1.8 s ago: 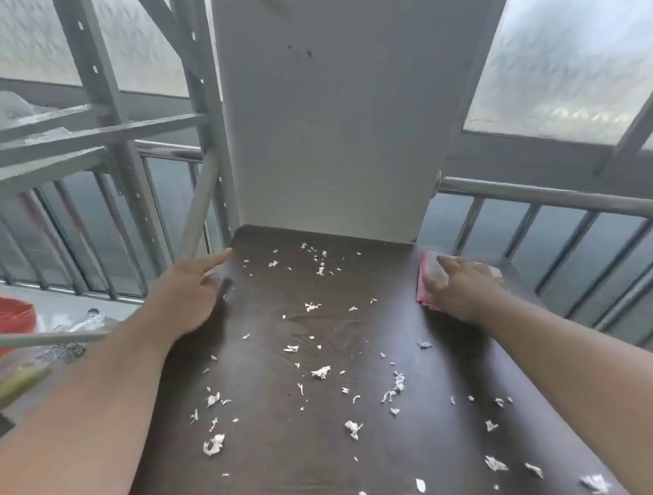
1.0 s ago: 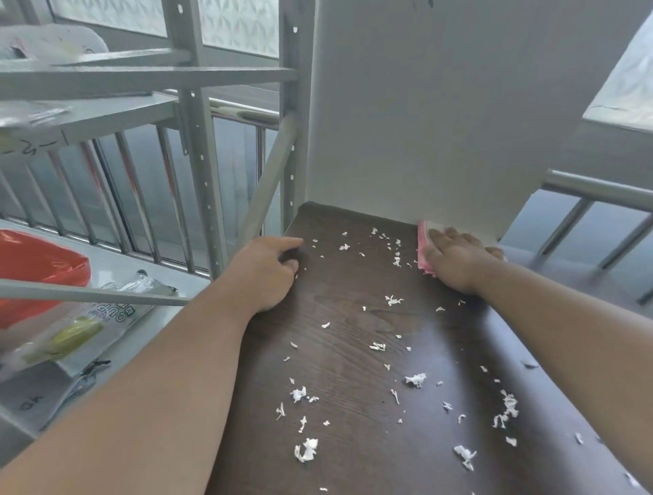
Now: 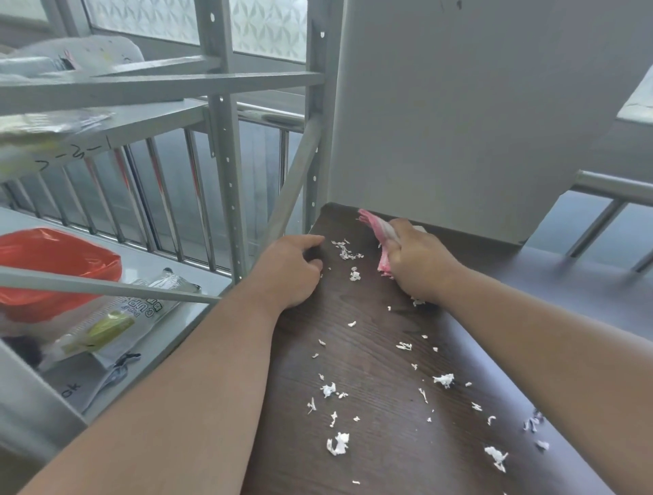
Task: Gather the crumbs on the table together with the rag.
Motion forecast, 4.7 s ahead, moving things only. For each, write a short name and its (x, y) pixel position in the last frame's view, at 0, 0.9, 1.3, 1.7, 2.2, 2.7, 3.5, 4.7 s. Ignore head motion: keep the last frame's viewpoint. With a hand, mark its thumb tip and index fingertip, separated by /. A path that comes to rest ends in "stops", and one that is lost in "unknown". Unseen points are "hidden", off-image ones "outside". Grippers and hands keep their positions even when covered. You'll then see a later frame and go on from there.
white rag with pink edging: (388, 240) (364, 245) (389, 226) (383, 228) (369, 232) (361, 216) (383, 229) (366, 214)
left hand: (317, 260)/(322, 234) (319, 259)/(327, 231) (319, 260)/(319, 230) (318, 259)/(317, 227) (320, 260)/(318, 229) (319, 262)/(317, 228) (311, 227)/(319, 242) (303, 246)/(315, 235)
right hand: (391, 240)/(389, 239) (362, 249)/(346, 235) (396, 247)/(395, 240) (393, 234)/(380, 235) (377, 251)/(370, 245) (367, 235)/(343, 226) (384, 231)/(378, 240) (360, 223)/(365, 222)

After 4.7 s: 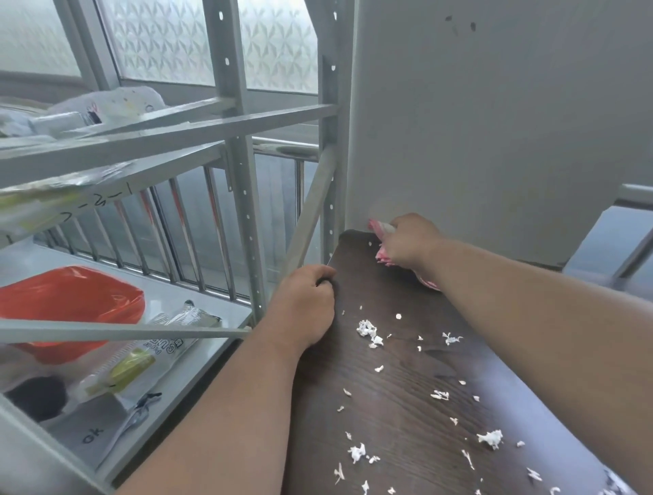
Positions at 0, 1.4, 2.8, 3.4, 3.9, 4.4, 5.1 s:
white rag with pink edging: (387, 242) (375, 301) (388, 388) (351, 336) (347, 389) (340, 423) (382, 478)
white paper crumbs: (434, 418) (435, 419) (405, 494) (405, 494) (371, 485) outside outside
left hand: (322, 281)/(334, 268) (341, 274)/(353, 288) (334, 352)/(354, 350) (337, 324)/(345, 311) (329, 383)/(337, 361) (313, 442)/(300, 411) outside
right hand: (380, 252)/(386, 250) (369, 315)/(354, 305) (395, 412)/(343, 382) (369, 335)/(355, 296) (365, 379)/(342, 338) (352, 409)/(336, 370) (388, 441)/(367, 393)

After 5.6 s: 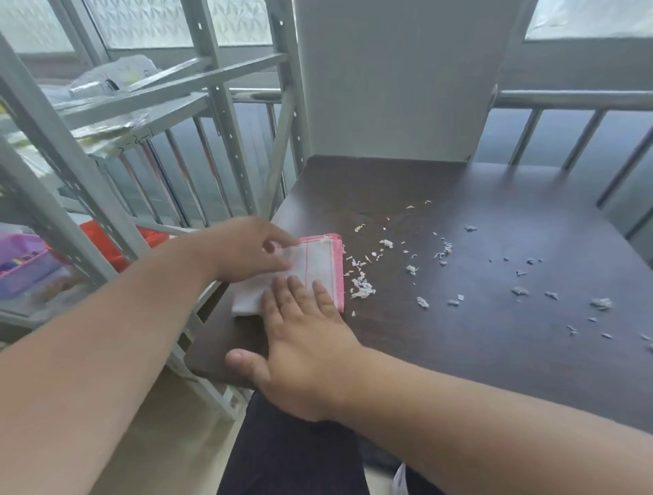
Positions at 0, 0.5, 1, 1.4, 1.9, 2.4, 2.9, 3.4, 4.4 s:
white rag with pink edging: (296, 274) (350, 273) (294, 275) (336, 241) (329, 245) (271, 284) (369, 292) (410, 304) (486, 345)
white paper crumbs: (367, 281) (411, 276) (407, 275) (407, 275) (407, 275) (407, 275) (419, 274) (453, 271) (453, 267)
left hand: (292, 263)/(300, 243) (347, 265)/(346, 246) (288, 268)/(289, 250) (325, 236)/(334, 225) (317, 241)/(334, 227) (260, 280)/(277, 259) (362, 283)/(363, 266) (397, 293)/(379, 290) (478, 336)/(470, 300)
right hand: (234, 347)/(269, 283) (317, 344)/(327, 285) (258, 348)/(269, 289) (280, 300)/(308, 245) (245, 294)/(293, 247) (176, 380)/(232, 294) (331, 373)/(344, 303) (377, 373)/(380, 320) (516, 335)/(484, 308)

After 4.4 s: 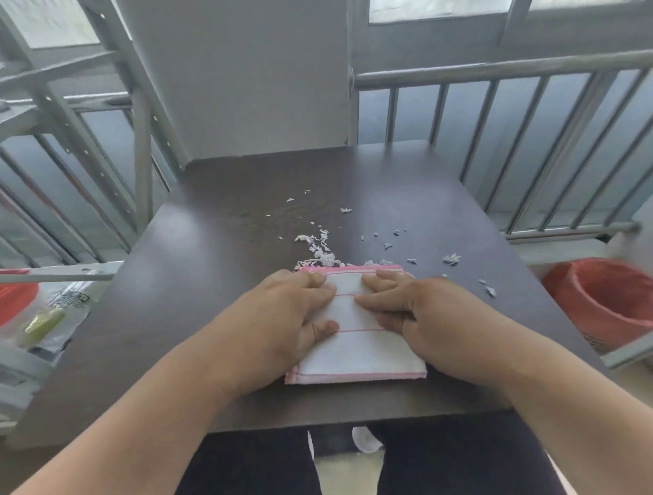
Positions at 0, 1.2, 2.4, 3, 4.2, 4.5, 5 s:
white rag with pink edging: (352, 325) (469, 302) (366, 362) (348, 286) (400, 298) (392, 285) (441, 331)
white paper crumbs: (324, 254) (354, 259) (336, 257) (329, 230) (344, 233) stops
left hand: (339, 319)/(338, 283) (469, 340)/(429, 287) (369, 386)/(326, 343) (350, 289)/(328, 244) (400, 304)/(380, 249) (389, 290)/(370, 242) (428, 335)/(419, 279)
right hand: (375, 309)/(346, 290) (486, 279)/(461, 275) (385, 366)/(379, 326) (358, 282)/(361, 254) (415, 299)/(411, 267) (407, 282)/(401, 253) (458, 327)/(444, 284)

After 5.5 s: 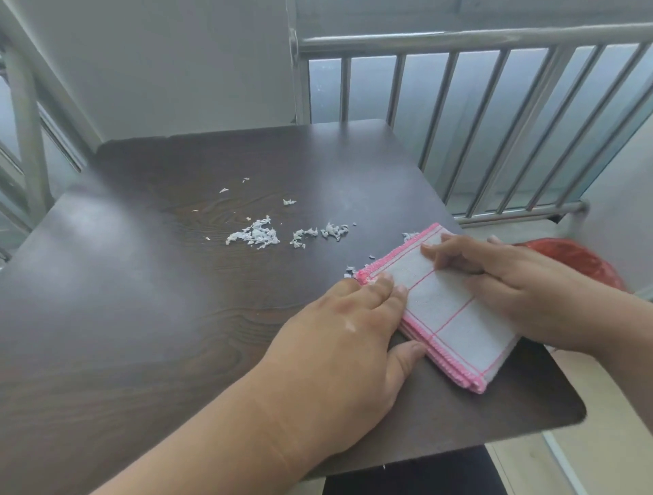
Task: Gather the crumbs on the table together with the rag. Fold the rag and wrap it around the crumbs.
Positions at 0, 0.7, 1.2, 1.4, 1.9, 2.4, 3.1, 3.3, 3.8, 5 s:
white rag with pink edging: (441, 304) (325, 298) (288, 286) (282, 258) (264, 170) (271, 156) (236, 106) (228, 106) (229, 131) (181, 149)
left hand: (427, 334)/(410, 271) (323, 314)/(291, 246) (285, 365)/(278, 273) (259, 315)/(267, 267) (209, 185)/(218, 170) (228, 161)/(229, 149) (193, 111)/(190, 99) (188, 112)/(185, 102) (205, 150)/(198, 135) (145, 158)/(83, 86)
right hand: (467, 276)/(437, 271) (343, 294)/(331, 256) (326, 316)/(324, 300) (321, 266)/(322, 259) (326, 153)/(323, 128) (308, 135)/(306, 112) (276, 86)/(273, 63) (259, 87)/(254, 71) (255, 145)/(253, 120) (217, 140)/(224, 135)

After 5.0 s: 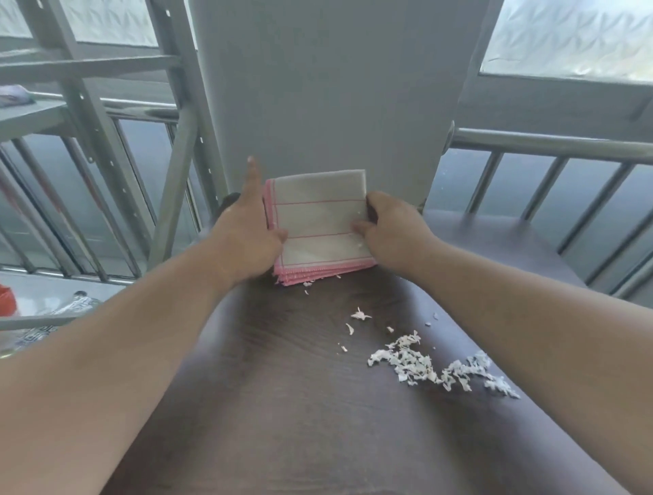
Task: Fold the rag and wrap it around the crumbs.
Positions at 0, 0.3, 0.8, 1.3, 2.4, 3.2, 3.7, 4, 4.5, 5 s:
white rag with pink edging: (320, 227) (307, 238) (365, 289) (353, 259) (406, 257) (402, 264) (402, 264) (405, 257) stops
left hand: (282, 230)/(249, 153) (273, 251)/(269, 228) (337, 309)/(311, 308) (307, 264)/(309, 260) (383, 257)/(372, 236) (368, 253)/(371, 234) (370, 254)/(372, 233) (396, 265)/(392, 240) (382, 272)/(397, 265) (372, 257)/(377, 242)
right hand: (357, 222)/(368, 218) (338, 241)/(342, 218) (397, 283)/(400, 278) (388, 264)/(393, 261) (446, 274)/(430, 270) (437, 249)/(401, 245) (439, 269)/(405, 263) (401, 299)/(397, 276) (422, 287)/(401, 277) (422, 285)/(421, 272)

